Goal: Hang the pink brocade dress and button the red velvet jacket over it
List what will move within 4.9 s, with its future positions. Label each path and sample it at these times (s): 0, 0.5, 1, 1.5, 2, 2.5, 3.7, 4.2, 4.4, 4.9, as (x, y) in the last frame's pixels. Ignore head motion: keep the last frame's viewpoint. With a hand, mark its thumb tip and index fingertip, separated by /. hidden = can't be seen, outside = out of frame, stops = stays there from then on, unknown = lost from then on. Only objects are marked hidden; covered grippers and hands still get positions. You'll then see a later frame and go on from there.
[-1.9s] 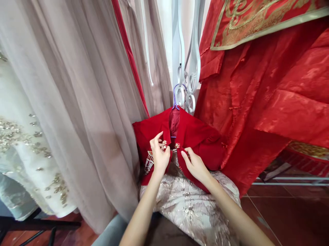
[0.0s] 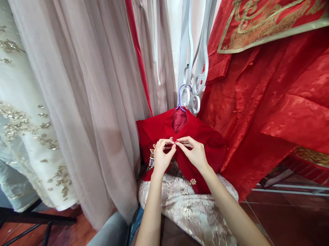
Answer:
left hand: (174, 146)/(174, 145) (174, 147)/(177, 146) (175, 146)/(177, 146) (176, 146)/(179, 145) (176, 147)/(178, 147) (177, 147)/(177, 147) (178, 144)/(177, 146) (180, 142)/(179, 144) (181, 144)/(179, 145) (171, 155)/(175, 154)
right hand: (178, 143)/(177, 142) (177, 144)/(175, 141) (178, 144)/(177, 141) (178, 144)/(178, 142) (178, 144)/(178, 141) (178, 144)/(177, 142) (179, 143)/(178, 138) (179, 142)/(177, 137) (180, 141)/(179, 137) (191, 164)/(189, 165)

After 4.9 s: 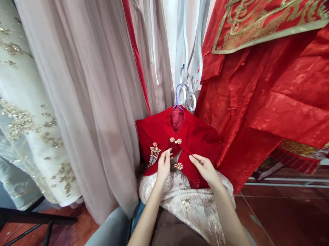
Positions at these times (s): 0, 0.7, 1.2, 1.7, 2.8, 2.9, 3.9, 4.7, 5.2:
left hand: (169, 151)/(173, 150) (160, 157)/(160, 157) (157, 149)/(154, 148) (153, 146)/(155, 146) (158, 149)/(156, 147) (158, 149)/(155, 148) (161, 164)/(158, 163) (162, 165)/(161, 162) (162, 166)/(162, 163)
right hand: (188, 158)/(186, 160) (171, 166)/(175, 159) (163, 155)/(162, 150) (160, 149)/(158, 146) (160, 147)/(159, 144) (160, 147)/(159, 144) (167, 171)/(161, 167) (165, 163)/(161, 156) (163, 165)/(160, 157)

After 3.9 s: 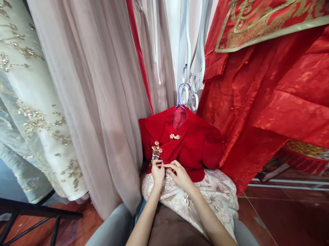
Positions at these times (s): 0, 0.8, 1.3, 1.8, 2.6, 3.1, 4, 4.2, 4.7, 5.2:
left hand: (163, 162)/(160, 162) (164, 163)/(163, 161) (164, 164)/(164, 161) (165, 166)/(164, 164) (155, 161)/(151, 159) (162, 168)/(162, 166) (165, 165)/(164, 167) (166, 166)/(165, 167) (167, 169)/(166, 167) (167, 170)/(165, 170)
right hand: (169, 169)/(163, 165) (167, 161)/(164, 155) (165, 163)/(162, 155) (165, 166)/(163, 156) (179, 163)/(178, 156) (175, 166)/(173, 163) (169, 169)/(167, 168) stops

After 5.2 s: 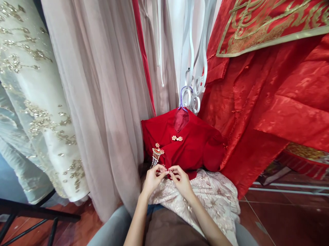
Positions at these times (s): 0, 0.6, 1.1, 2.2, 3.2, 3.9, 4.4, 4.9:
red velvet jacket: (184, 143) (184, 143) (185, 144) (186, 145) (185, 144) (186, 136) (178, 127) (175, 145)
pink brocade dress: (197, 199) (197, 199) (197, 199) (197, 199) (197, 199) (197, 199) (197, 199) (189, 179)
left hand: (169, 172)/(167, 172) (162, 151)/(162, 149) (164, 151)/(162, 150) (182, 141)/(179, 140) (177, 139)/(181, 142) (155, 132)/(156, 121) (136, 121)/(138, 119) (146, 131)/(150, 121)
right hand: (170, 173)/(169, 171) (181, 172)/(179, 174) (181, 173)/(178, 175) (176, 172)/(176, 177) (173, 172)/(173, 177) (171, 140)/(186, 131) (198, 128)/(204, 124) (211, 130)/(208, 130)

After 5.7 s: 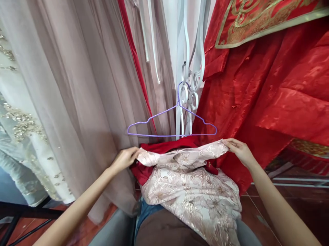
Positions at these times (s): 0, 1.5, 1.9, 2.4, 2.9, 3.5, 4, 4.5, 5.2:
red velvet jacket: (170, 146) (170, 146) (170, 146) (170, 146) (171, 143) (174, 141) (171, 139) (170, 139) (180, 127)
left hand: (140, 152)/(141, 154) (155, 128)/(154, 129) (129, 130)/(131, 131) (140, 121)/(141, 121) (143, 148)/(142, 140) (140, 135)/(140, 134) (144, 116)/(144, 117) (148, 118)/(145, 119) (144, 112)/(139, 114)
right hand: (224, 141)/(223, 141) (207, 124)/(205, 124) (207, 123)/(204, 123) (207, 123)/(204, 123) (204, 161)/(206, 149) (217, 127)/(217, 127) (215, 146)/(212, 140) (196, 144)/(194, 140) (213, 98)/(212, 97)

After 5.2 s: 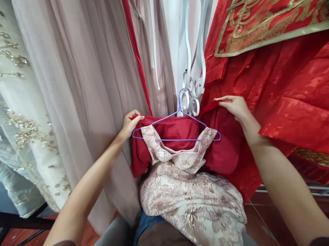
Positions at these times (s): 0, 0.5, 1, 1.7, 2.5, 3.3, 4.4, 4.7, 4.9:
red velvet jacket: (182, 135) (182, 137) (185, 144) (184, 148) (184, 151) stops
left hand: (145, 117)/(140, 120) (141, 135)/(143, 132) (171, 146)/(173, 140) (172, 149)/(170, 147) (175, 148)/(175, 148) (174, 146)/(174, 147) (160, 157)/(167, 160) (173, 163)/(175, 156) (172, 163)/(175, 157)
right hand: (214, 104)/(213, 103) (203, 138)/(210, 143) (175, 155)/(177, 153) (181, 150)/(177, 147) (179, 144)/(173, 140) (179, 145)/(176, 140) (176, 170)/(175, 159) (177, 161)/(179, 157) (183, 163)/(183, 162)

